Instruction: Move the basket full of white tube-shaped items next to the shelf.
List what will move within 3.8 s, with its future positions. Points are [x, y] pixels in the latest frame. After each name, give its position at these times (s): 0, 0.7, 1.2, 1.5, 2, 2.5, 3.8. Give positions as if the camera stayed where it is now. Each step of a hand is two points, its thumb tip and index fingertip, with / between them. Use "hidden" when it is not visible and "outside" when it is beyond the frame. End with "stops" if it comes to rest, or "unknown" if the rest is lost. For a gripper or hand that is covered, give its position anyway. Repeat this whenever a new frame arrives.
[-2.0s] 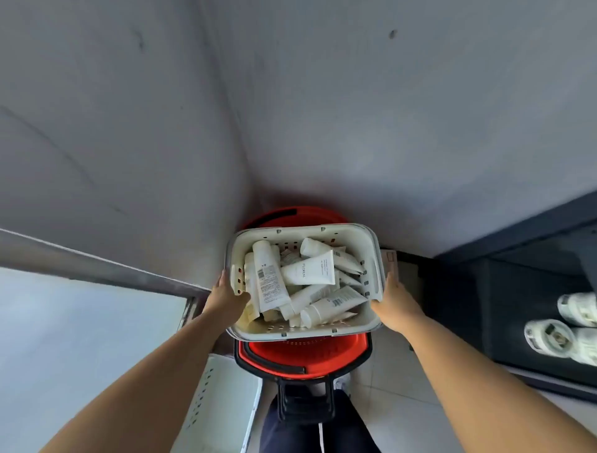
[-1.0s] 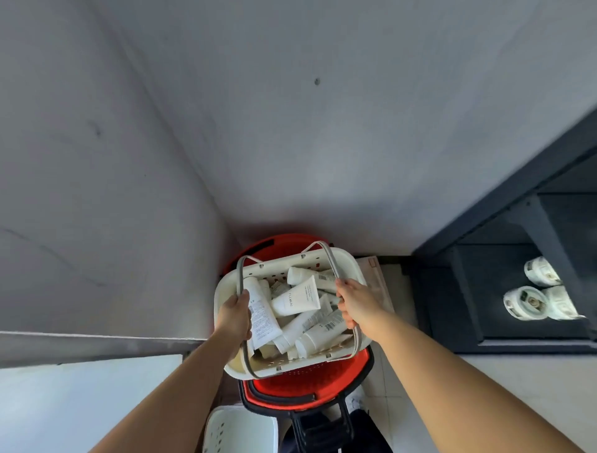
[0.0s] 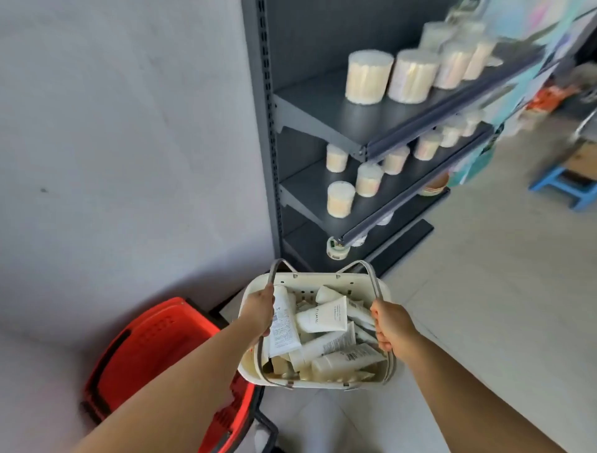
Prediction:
white plastic basket with handles: [317, 329] [554, 379] outside outside outside outside outside
left hand: [272, 278]/[270, 306] [511, 293]/[504, 322] [587, 265]/[583, 281] outside outside outside outside
right hand: [377, 312]/[381, 315] outside outside outside outside outside outside

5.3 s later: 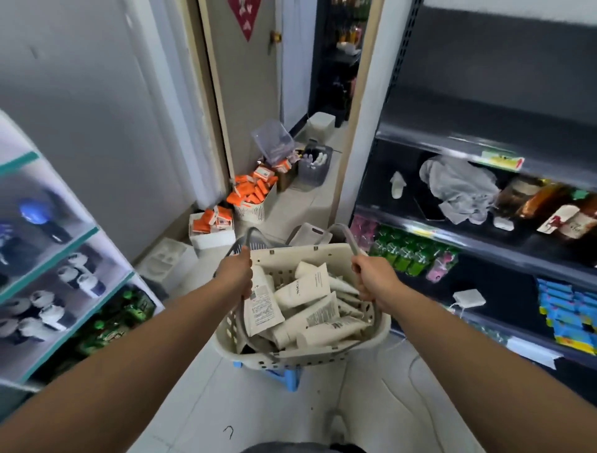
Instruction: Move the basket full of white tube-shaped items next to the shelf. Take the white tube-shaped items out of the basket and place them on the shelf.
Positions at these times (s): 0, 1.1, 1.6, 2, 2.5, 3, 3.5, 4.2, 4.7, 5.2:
white plastic basket with handles: [300, 305] [276, 259] [285, 245] [281, 241] [272, 245] [273, 247] [270, 256] stops
white Floral tube: [303, 290] [303, 290] [303, 290] [303, 290] [303, 290] [303, 290] [303, 290] [276, 207] [275, 212] [293, 177]
white Floral tube: [260, 302] [260, 302] [260, 302] [260, 302] [260, 302] [260, 302] [260, 302] [249, 287] [245, 276] [248, 237]
left hand: [246, 246]/[248, 266] [222, 238]/[227, 248] [240, 228]/[252, 239] [237, 225]/[255, 230] [227, 233]/[246, 236] [224, 251]/[244, 253] [233, 270]/[225, 280] [266, 266]/[255, 246] [271, 252]/[260, 242] [246, 203]/[244, 202]
right hand: [355, 263]/[356, 271] [296, 196]/[301, 201] [297, 184]/[303, 186] [291, 182]/[298, 184] [281, 187]/[288, 190] [285, 188]/[288, 194] [295, 204]/[290, 197] [277, 218]/[269, 213] [280, 221]/[274, 217] [285, 187]/[280, 186]

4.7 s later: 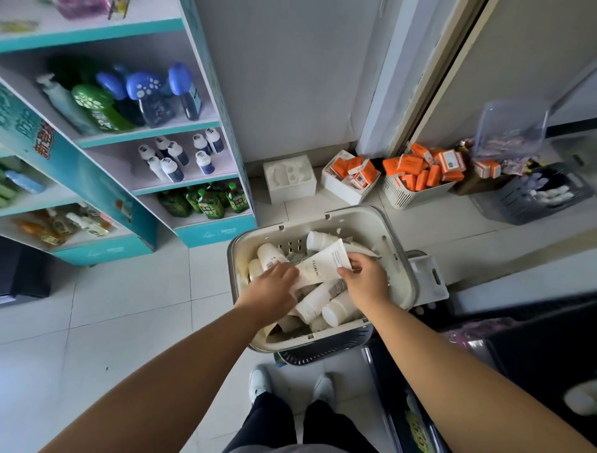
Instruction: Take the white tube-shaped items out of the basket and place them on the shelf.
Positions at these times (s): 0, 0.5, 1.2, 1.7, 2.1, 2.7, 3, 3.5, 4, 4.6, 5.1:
white Floral tube: [322, 264] [348, 260] outside hidden hidden outside outside outside outside stops
white Floral tube: [280, 271] [293, 251] [585, 243] outside outside outside outside outside outside stops
left hand: [293, 293]/[297, 268] [288, 229]/[294, 222] outside unknown
right hand: [342, 267]/[345, 254] [365, 249]/[363, 239] unknown

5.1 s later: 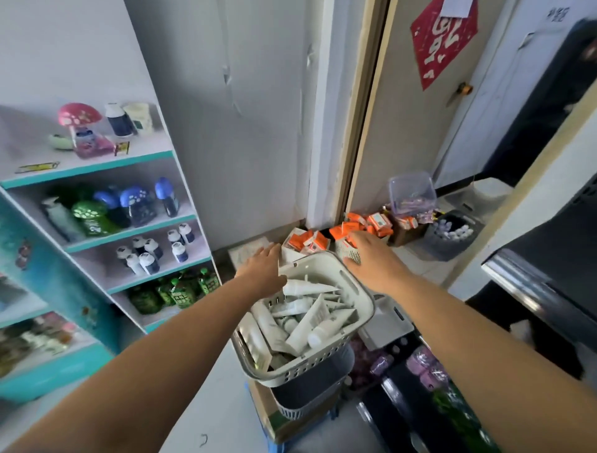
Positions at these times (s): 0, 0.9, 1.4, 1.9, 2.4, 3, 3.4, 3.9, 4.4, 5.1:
white Floral tube: [308, 325] [308, 325] [316, 317] [297, 321] [301, 287] [436, 210] outside outside outside outside
white Floral tube: [330, 327] [324, 329] [328, 333] [317, 318] [330, 284] [474, 231] outside outside outside outside
left hand: [286, 276]/[278, 241] [295, 326]/[296, 311] [313, 322]/[310, 304] [301, 315]/[296, 298] [302, 276]/[303, 264] [442, 192]/[449, 184] outside outside outside outside
right hand: [344, 257]/[350, 231] [337, 317]/[336, 305] [334, 312]/[344, 302] [325, 296]/[325, 289] [343, 264]/[342, 261] [511, 190]/[508, 187] outside outside outside outside

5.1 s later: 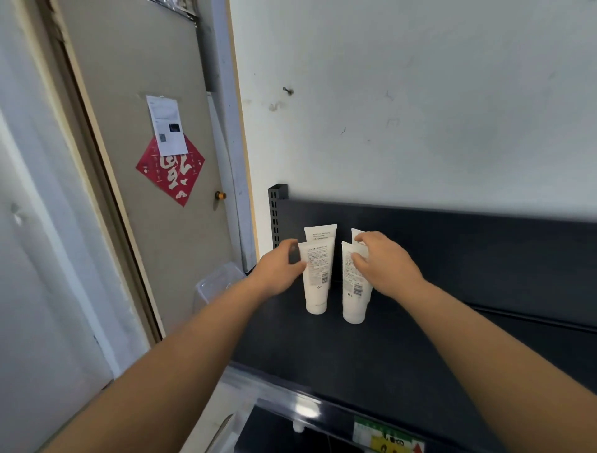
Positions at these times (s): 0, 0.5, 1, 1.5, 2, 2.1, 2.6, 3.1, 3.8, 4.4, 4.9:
white Floral tube: [355, 282] [358, 270] stops
white Floral tube: outside outside outside outside outside outside outside outside outside outside [96, 427]
white Floral tube: outside outside outside outside outside outside outside outside outside outside [141, 423]
left hand: [305, 261]/[294, 238] [219, 312]/[209, 268] [66, 420]/[67, 358] outside outside outside outside outside outside outside [87, 379]/[91, 389]
right hand: [354, 251]/[357, 236] [287, 292]/[282, 259] [146, 367]/[143, 318] outside/[49, 410] outside outside outside outside outside outside [159, 354]/[140, 361]

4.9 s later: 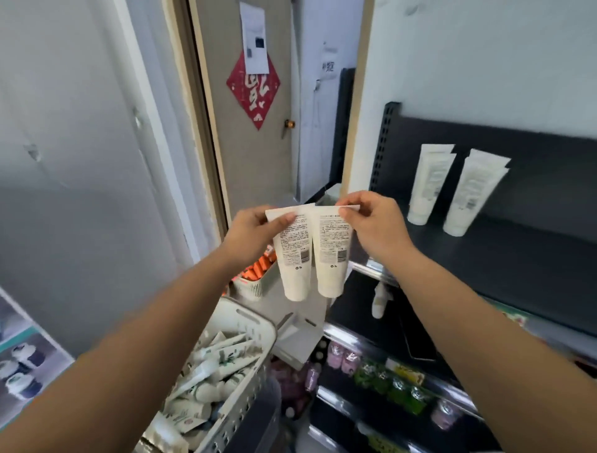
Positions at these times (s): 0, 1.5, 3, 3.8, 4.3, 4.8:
white Floral tube: [293, 252] [435, 202] hidden hidden hidden hidden
white Floral tube: [333, 250] [486, 206] hidden hidden hidden hidden
white Floral tube: [244, 387] [244, 387] [244, 387] [244, 387] [243, 394] [232, 378]
white Floral tube: [166, 433] [166, 433] [166, 433] [166, 433] [164, 431] [184, 400]
left hand: [291, 218]/[292, 225] [441, 195]/[428, 180] [184, 270]/[175, 236] [174, 394]/[180, 379] [185, 442]/[195, 432] [186, 391]/[187, 383]
right hand: [341, 209]/[337, 208] [483, 206]/[493, 175] [246, 247]/[247, 214] [236, 342]/[229, 334] [257, 363]/[254, 367] [240, 359]/[239, 356]

